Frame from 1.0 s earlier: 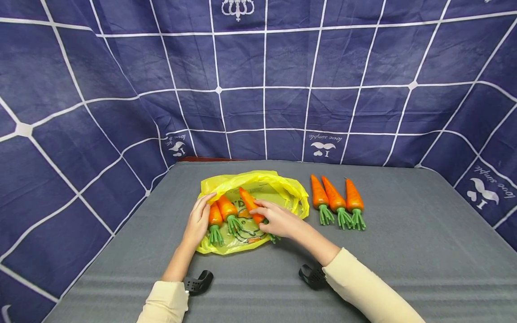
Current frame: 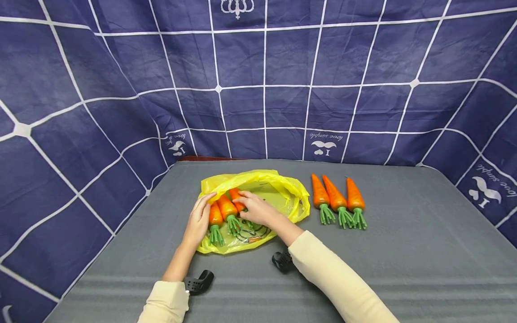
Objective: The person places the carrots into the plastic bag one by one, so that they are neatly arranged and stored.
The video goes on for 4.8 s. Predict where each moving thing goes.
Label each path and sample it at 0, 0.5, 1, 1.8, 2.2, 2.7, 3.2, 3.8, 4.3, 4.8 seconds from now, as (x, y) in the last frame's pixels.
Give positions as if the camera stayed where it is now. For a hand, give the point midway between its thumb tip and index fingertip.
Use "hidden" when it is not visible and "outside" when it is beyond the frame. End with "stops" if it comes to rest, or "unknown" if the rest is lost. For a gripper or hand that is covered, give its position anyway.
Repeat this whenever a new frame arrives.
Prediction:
right hand: (233, 209) (231, 207) (230, 206) (240, 205) (252, 205) (272, 204) (290, 204) (318, 204) (342, 200) (348, 200)

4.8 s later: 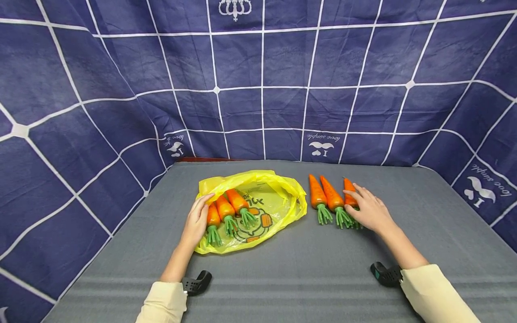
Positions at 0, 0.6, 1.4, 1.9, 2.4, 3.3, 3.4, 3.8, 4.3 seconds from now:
orange toy carrot: (351, 198) (351, 199) (354, 202) (352, 201) (339, 201) (311, 217) (309, 218) (295, 223) (282, 223)
right hand: (345, 200) (346, 203) (351, 206) (348, 206) (336, 208) (308, 228) (305, 229) (293, 235) (279, 233)

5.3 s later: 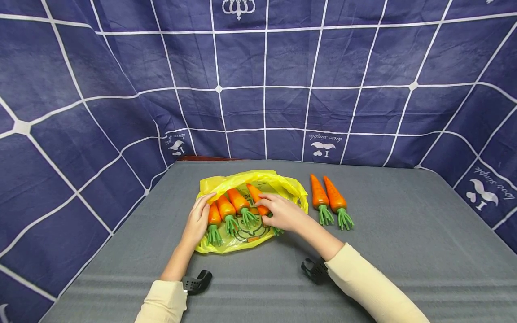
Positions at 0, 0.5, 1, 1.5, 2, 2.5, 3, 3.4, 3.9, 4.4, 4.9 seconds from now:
orange toy carrot: (262, 206) (256, 201) (252, 198) (251, 199) (252, 199) stops
right hand: (256, 214) (249, 207) (245, 202) (244, 205) (244, 202) (248, 203) (258, 205) (271, 204) (293, 205) (317, 200) (329, 201)

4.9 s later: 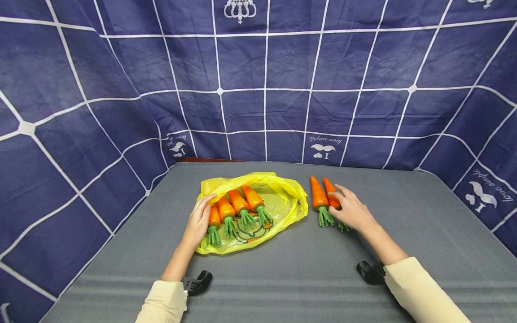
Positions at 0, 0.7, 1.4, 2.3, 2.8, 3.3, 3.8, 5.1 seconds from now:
orange toy carrot: (334, 200) (334, 200) hidden (325, 205) (315, 212) (302, 221) (287, 220) (267, 199)

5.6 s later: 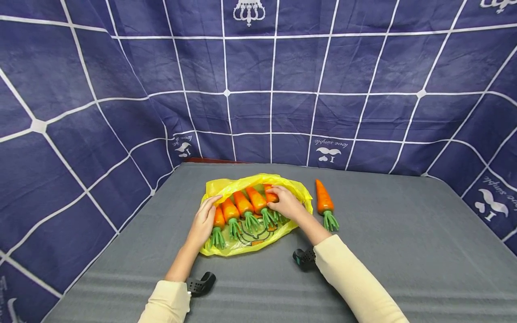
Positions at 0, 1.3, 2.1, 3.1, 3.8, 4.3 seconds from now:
right hand: (263, 199) (264, 200) (285, 199) (313, 207) (318, 211) (319, 211)

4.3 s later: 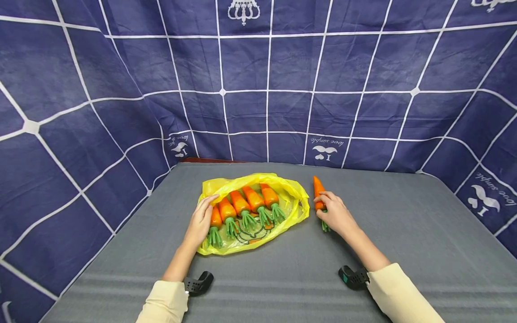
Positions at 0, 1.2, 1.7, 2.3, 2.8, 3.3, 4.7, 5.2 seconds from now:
orange toy carrot: (321, 200) (309, 207) (298, 220) (286, 219) (272, 214) (270, 204) (280, 193) (285, 197)
right hand: (315, 209) (304, 219) (295, 232) (281, 229) (266, 221) (262, 209) (262, 199) (284, 196)

